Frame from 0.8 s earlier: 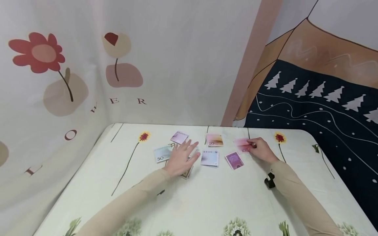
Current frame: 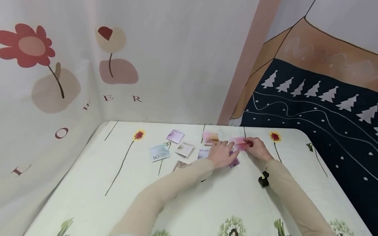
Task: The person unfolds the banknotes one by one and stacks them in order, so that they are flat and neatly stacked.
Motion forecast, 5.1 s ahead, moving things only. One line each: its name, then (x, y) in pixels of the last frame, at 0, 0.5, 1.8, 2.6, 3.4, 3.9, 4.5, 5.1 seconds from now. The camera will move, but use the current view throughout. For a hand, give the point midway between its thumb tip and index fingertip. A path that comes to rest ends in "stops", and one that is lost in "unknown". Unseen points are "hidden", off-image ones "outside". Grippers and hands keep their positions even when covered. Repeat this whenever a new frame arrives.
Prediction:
pink 100 banknote: (239, 143) (240, 142) (237, 143) (233, 153) (224, 162) (218, 162) (212, 164) (210, 176)
left hand: (231, 147) (235, 144) (228, 142) (228, 148) (220, 156) (212, 157) (199, 159) (191, 169)
right hand: (240, 144) (239, 145) (235, 143) (228, 146) (220, 154) (217, 157) (215, 159) (220, 168)

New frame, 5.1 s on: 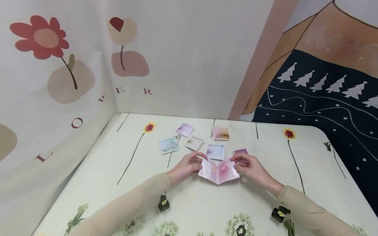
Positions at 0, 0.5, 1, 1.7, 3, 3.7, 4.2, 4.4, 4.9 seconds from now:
pink 100 banknote: (219, 171) (220, 172) (218, 174) (215, 178) (216, 180) (216, 180) (212, 181) (209, 182) (209, 182)
left hand: (200, 163) (195, 168) (192, 169) (191, 174) (192, 176) (193, 175) (191, 174) (185, 168) (166, 155)
right hand: (229, 164) (233, 166) (232, 169) (229, 176) (227, 178) (221, 182) (209, 181) (204, 178) (190, 169)

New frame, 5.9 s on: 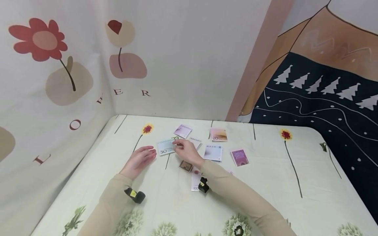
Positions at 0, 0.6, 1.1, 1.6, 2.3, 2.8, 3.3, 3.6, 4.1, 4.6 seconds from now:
green 50 banknote: (167, 147) (166, 147) (167, 148) (167, 148) (174, 150) (184, 151) (197, 153) (201, 155) (203, 156) (208, 158)
left hand: (146, 150) (149, 149) (154, 148) (154, 147) (164, 148) (175, 148) (189, 150) (193, 152) (197, 154) (197, 154)
right hand: (168, 146) (168, 146) (168, 147) (166, 148) (171, 152) (181, 153) (191, 151) (195, 152) (199, 152) (208, 152)

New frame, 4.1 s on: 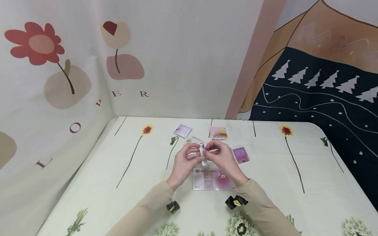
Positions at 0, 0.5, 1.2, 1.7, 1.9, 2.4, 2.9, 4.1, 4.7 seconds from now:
green 50 banknote: (203, 155) (208, 156) (210, 159) (213, 161) (214, 162) (215, 167) (216, 174) (215, 179) (214, 179)
left hand: (197, 152) (197, 153) (193, 155) (192, 159) (190, 162) (191, 165) (192, 173) (193, 178) (192, 180)
right hand: (199, 151) (208, 150) (218, 156) (224, 157) (227, 157) (229, 162) (229, 169) (227, 175) (227, 176)

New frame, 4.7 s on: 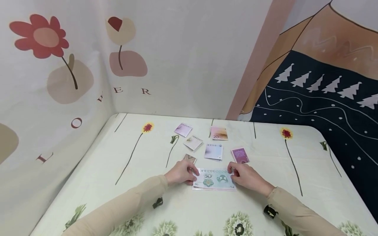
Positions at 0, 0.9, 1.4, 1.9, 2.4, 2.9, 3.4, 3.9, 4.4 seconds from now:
left hand: (192, 179) (191, 180) (192, 180) (193, 164) (193, 152) (197, 141) (200, 134) (201, 134) (205, 133)
right hand: (226, 176) (226, 176) (225, 175) (226, 160) (223, 146) (222, 138) (221, 132) stops

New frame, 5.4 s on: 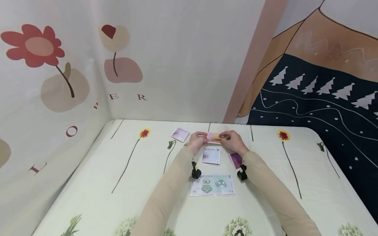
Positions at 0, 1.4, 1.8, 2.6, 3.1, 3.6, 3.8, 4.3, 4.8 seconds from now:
orange-pink 20 banknote: (214, 138) (209, 138) (208, 143) (211, 155) (212, 157) (212, 160) (212, 160) (214, 162) (213, 167)
left hand: (203, 138) (204, 139) (203, 142) (200, 148) (195, 154) (192, 158) (191, 159) (192, 161) (190, 165)
right hand: (215, 139) (205, 136) (204, 137) (213, 147) (219, 151) (222, 155) (223, 157) (226, 158) (226, 162)

